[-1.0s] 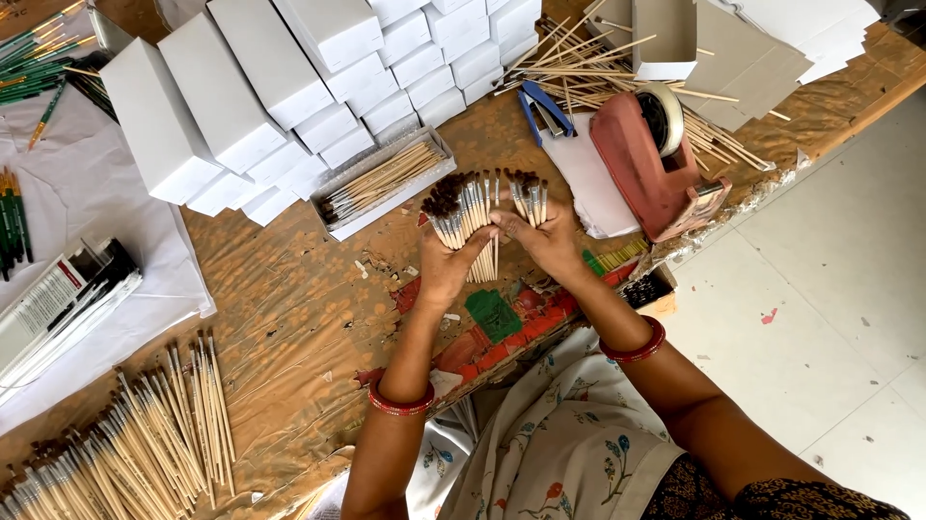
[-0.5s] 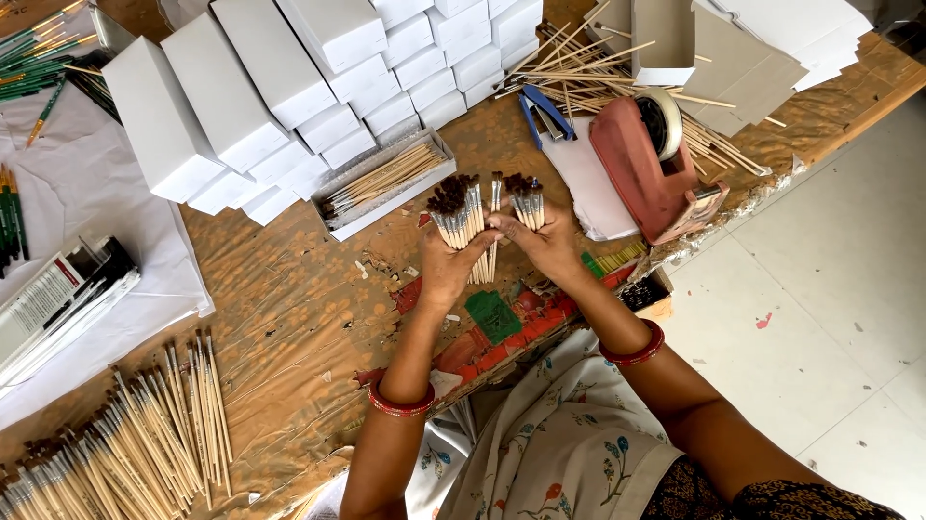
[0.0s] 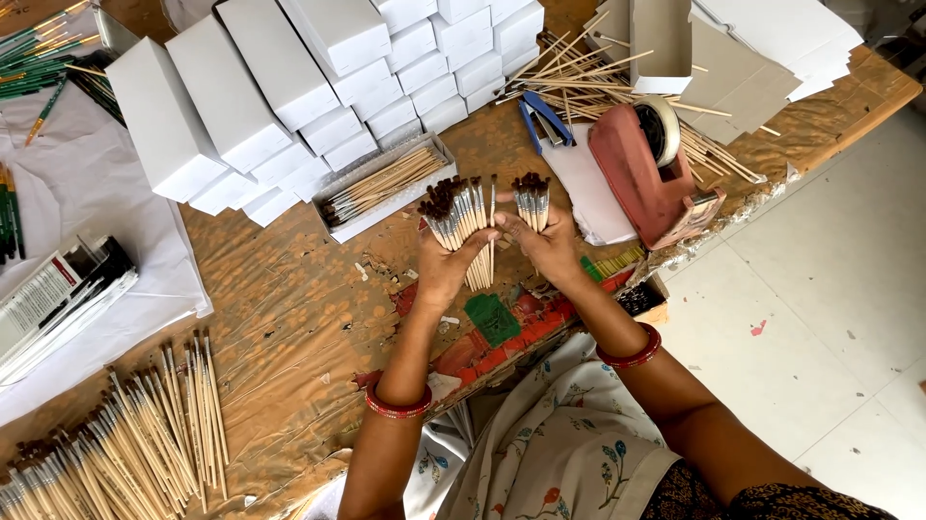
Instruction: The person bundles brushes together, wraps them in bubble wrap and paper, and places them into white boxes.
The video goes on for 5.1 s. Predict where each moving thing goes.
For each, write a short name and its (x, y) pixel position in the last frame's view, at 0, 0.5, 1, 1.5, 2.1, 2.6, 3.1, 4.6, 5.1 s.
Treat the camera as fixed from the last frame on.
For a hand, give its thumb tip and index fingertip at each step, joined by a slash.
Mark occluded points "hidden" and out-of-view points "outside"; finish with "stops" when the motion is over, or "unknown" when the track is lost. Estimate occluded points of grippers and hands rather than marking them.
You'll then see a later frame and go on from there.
bunch of wooden paintbrushes: (532, 208) (538, 201) (543, 205) (523, 213) (531, 204) (573, 156) (546, 199) (552, 169) (521, 193)
left hand: (492, 233)/(487, 223) (493, 236)/(486, 226) (489, 233)/(484, 209) (490, 235)/(486, 220) (490, 234)/(480, 212) (484, 234)/(484, 220) (483, 227)/(486, 209) (474, 224)/(472, 211) (478, 220)/(471, 202)
right hand: (503, 218)/(500, 200) (512, 210)/(509, 197) (513, 210)/(510, 199) (494, 225)/(494, 221) (493, 219)/(500, 193) (528, 169)/(540, 133) (508, 208)/(516, 191) (511, 177)/(511, 159) (487, 208)/(488, 204)

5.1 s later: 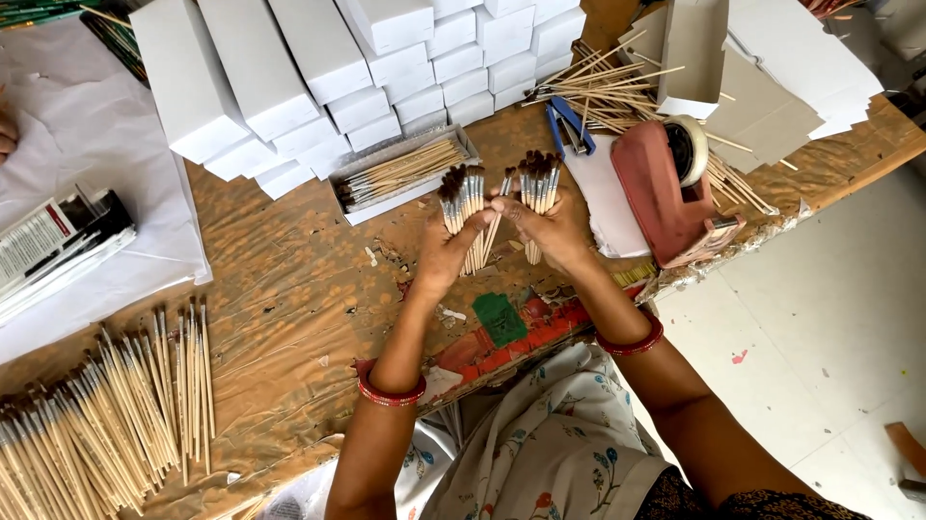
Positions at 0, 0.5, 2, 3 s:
bunch of wooden paintbrushes: (466, 212) (359, 191) hidden hidden
bunch of wooden paintbrushes: (537, 195) (497, 228) (401, 202) (406, 207)
left hand: (491, 218)/(485, 199) (364, 204)/(355, 198) (417, 197)/(415, 189) (417, 200)/(415, 185)
right hand: (502, 206)/(502, 203) (469, 252)/(460, 243) (424, 180)/(414, 164) (432, 178)/(422, 172)

